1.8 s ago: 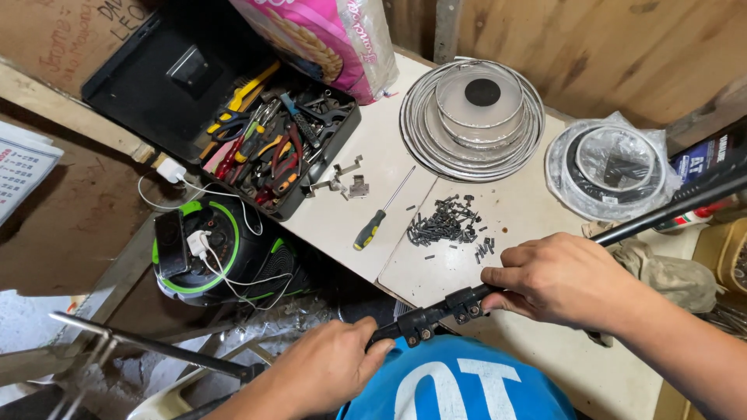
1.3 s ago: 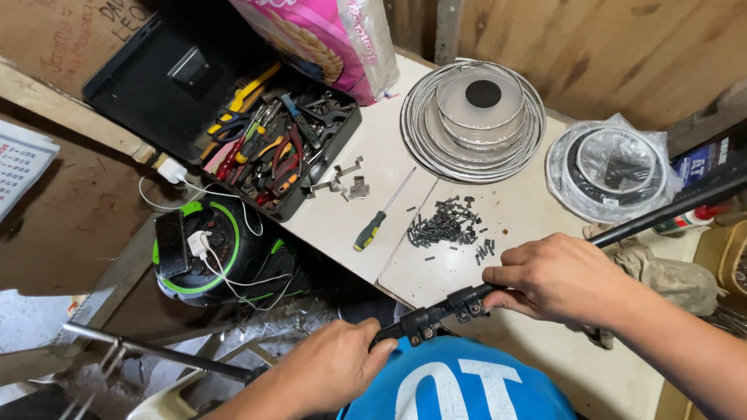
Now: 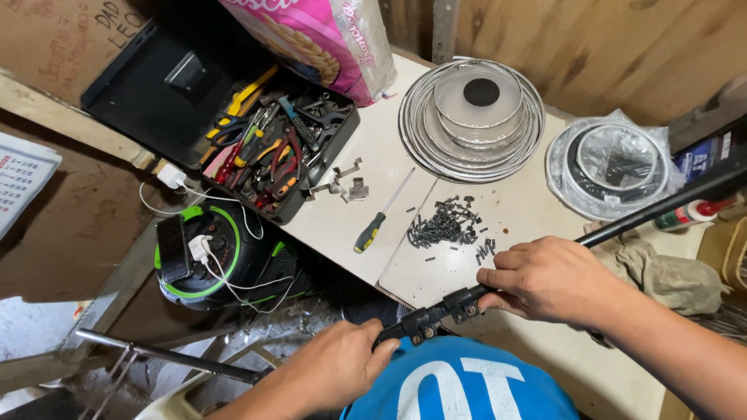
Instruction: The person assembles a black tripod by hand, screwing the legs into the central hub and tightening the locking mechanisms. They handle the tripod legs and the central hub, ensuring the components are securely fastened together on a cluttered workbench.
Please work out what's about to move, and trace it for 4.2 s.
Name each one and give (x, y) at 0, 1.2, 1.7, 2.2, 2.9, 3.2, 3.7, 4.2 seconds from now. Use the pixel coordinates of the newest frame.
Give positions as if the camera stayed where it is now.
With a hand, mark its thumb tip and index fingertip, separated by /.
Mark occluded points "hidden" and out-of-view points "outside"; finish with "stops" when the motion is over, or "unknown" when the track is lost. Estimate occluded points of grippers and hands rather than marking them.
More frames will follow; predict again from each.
black tripod stand with folding legs: (254, 378) (260, 378) (278, 366) (281, 369) (417, 322) (411, 314) (411, 322) (426, 302)
black tripod pole with lock clamps: (619, 226) (609, 221) (606, 238) (604, 204) (623, 187) (614, 158) (632, 167) (643, 153)
left hand: (397, 344)/(368, 352) (405, 341)/(378, 352) (426, 334)/(399, 343) (426, 319)/(406, 336) (419, 330)/(407, 331) (410, 324)/(397, 328) (411, 330)/(397, 333) (429, 310)/(413, 321)
right hand: (479, 304)/(483, 276) (486, 307)/(476, 275) (449, 334)/(445, 299) (510, 306)/(531, 330) (445, 299)/(423, 295) (433, 288)/(423, 297) (433, 291)/(439, 306) (446, 262)/(462, 289)

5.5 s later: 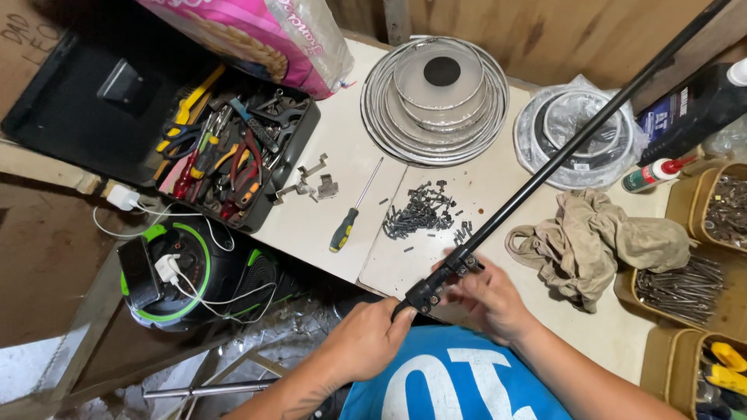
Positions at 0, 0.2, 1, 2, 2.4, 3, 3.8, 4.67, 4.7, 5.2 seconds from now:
black tripod stand with folding legs: (403, 308) (405, 310) (401, 318) (272, 377) (187, 404) outside outside outside outside outside
black tripod pole with lock clamps: (572, 146) (574, 145) (573, 151) (562, 164) (559, 178) (577, 181) (584, 232) (599, 246) (599, 243) (601, 255)
left hand: (412, 310)/(396, 336) (415, 311)/(398, 336) (413, 319)/(397, 338) (401, 318)/(392, 321) (362, 310)/(353, 320) (398, 318)/(388, 306) (411, 347)/(387, 343) (416, 346)/(392, 345) stops
right hand: (464, 283)/(440, 259) (462, 273)/(452, 255) (467, 263)/(451, 266) (463, 247)/(452, 258) (438, 245)/(428, 252) (437, 255)/(426, 256) (511, 227)/(497, 286) (524, 232)/(518, 288) (523, 231)/(519, 285) (533, 233)/(524, 288)

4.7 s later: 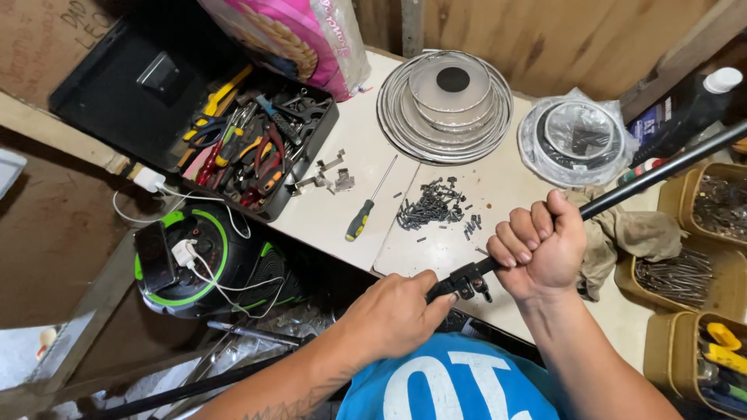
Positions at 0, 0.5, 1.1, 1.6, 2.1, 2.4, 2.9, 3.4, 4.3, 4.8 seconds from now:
black tripod stand with folding legs: (263, 365) (264, 378) (265, 375) (269, 381) (268, 384) (264, 379) (246, 377) (234, 386) (236, 387) (241, 382)
black tripod pole with lock clamps: (619, 195) (621, 206) (619, 222) (621, 227) (622, 224) (599, 212) (606, 238) (578, 243) (566, 238) (568, 239)
left hand: (451, 297)/(424, 303) (454, 300)/(426, 305) (452, 311)/(425, 310) (453, 316)/(425, 318) (453, 317)/(423, 319) (442, 310)/(415, 314) (433, 325)/(406, 319) (418, 327)/(393, 321) (418, 330)/(393, 329) (420, 331)/(396, 324)
right hand: (550, 191)/(547, 238) (558, 193)/(552, 240) (566, 208)/(555, 257) (564, 211)/(558, 257) (559, 208)/(555, 256) (550, 248)/(515, 236) (459, 340)/(459, 265) (432, 335)/(470, 294) (424, 336)/(450, 295) (429, 335)/(457, 300)

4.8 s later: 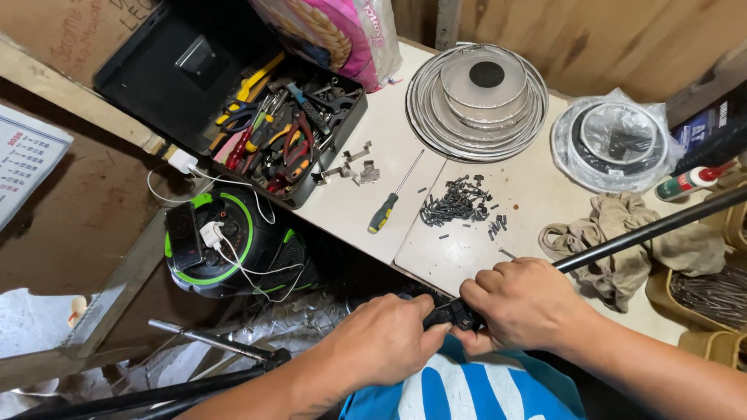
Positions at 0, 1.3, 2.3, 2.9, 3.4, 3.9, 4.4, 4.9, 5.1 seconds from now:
black tripod stand with folding legs: (266, 366) (259, 369) (436, 305) (432, 306) (437, 310) (435, 314) (423, 321) stops
black tripod pole with lock clamps: (607, 247) (630, 243) (663, 321) (700, 312) outside (722, 242) (659, 235) (656, 234) (673, 231)
left hand: (445, 330)/(419, 321) (428, 316)/(401, 316) (443, 321)/(427, 306) (442, 316)/(423, 309) (446, 320)/(421, 318) (448, 324)/(422, 321) (436, 329)/(415, 322) stops
right hand: (453, 334)/(483, 302) (498, 284)/(512, 275) (615, 340)/(641, 335) (650, 346)/(658, 326) (711, 355)/(709, 335) (595, 350)/(610, 283) (526, 310)/(538, 284) (540, 310)/(532, 294) (587, 299)/(545, 263)

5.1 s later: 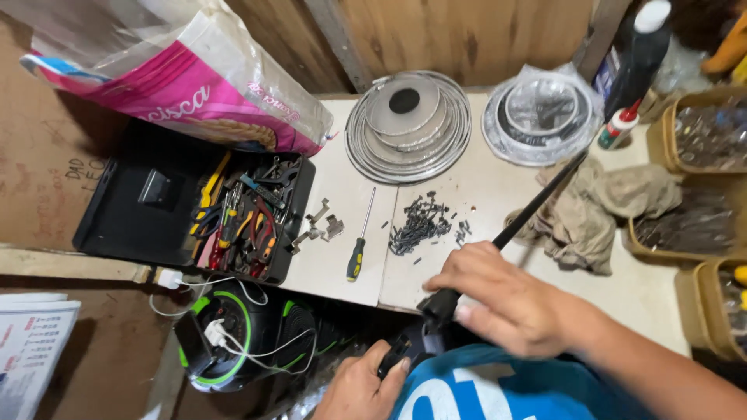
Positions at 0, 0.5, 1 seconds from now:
black tripod pole with lock clamps: (519, 222) (492, 185) (496, 171)
right hand: (464, 311)/(432, 285) (505, 194)/(475, 152) (513, 187)/(479, 145)

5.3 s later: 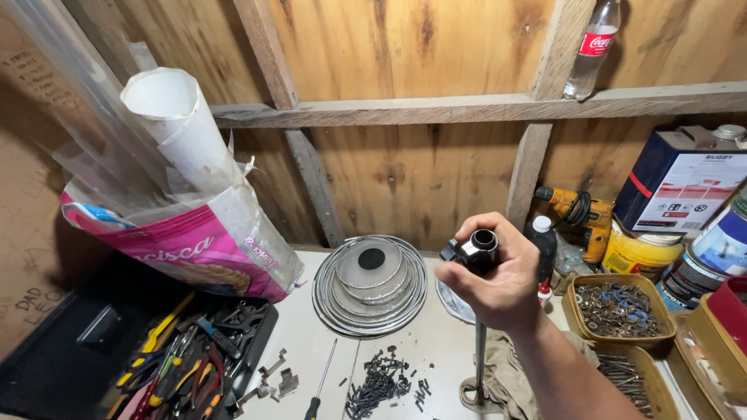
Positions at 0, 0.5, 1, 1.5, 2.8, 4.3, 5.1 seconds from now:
black tripod pole with lock clamps: (481, 292) (478, 302) (417, 339) (434, 404) outside outside (425, 408)
right hand: (443, 260)/(456, 237) (460, 259)/(449, 258) (415, 359)/(399, 324) outside outside outside outside

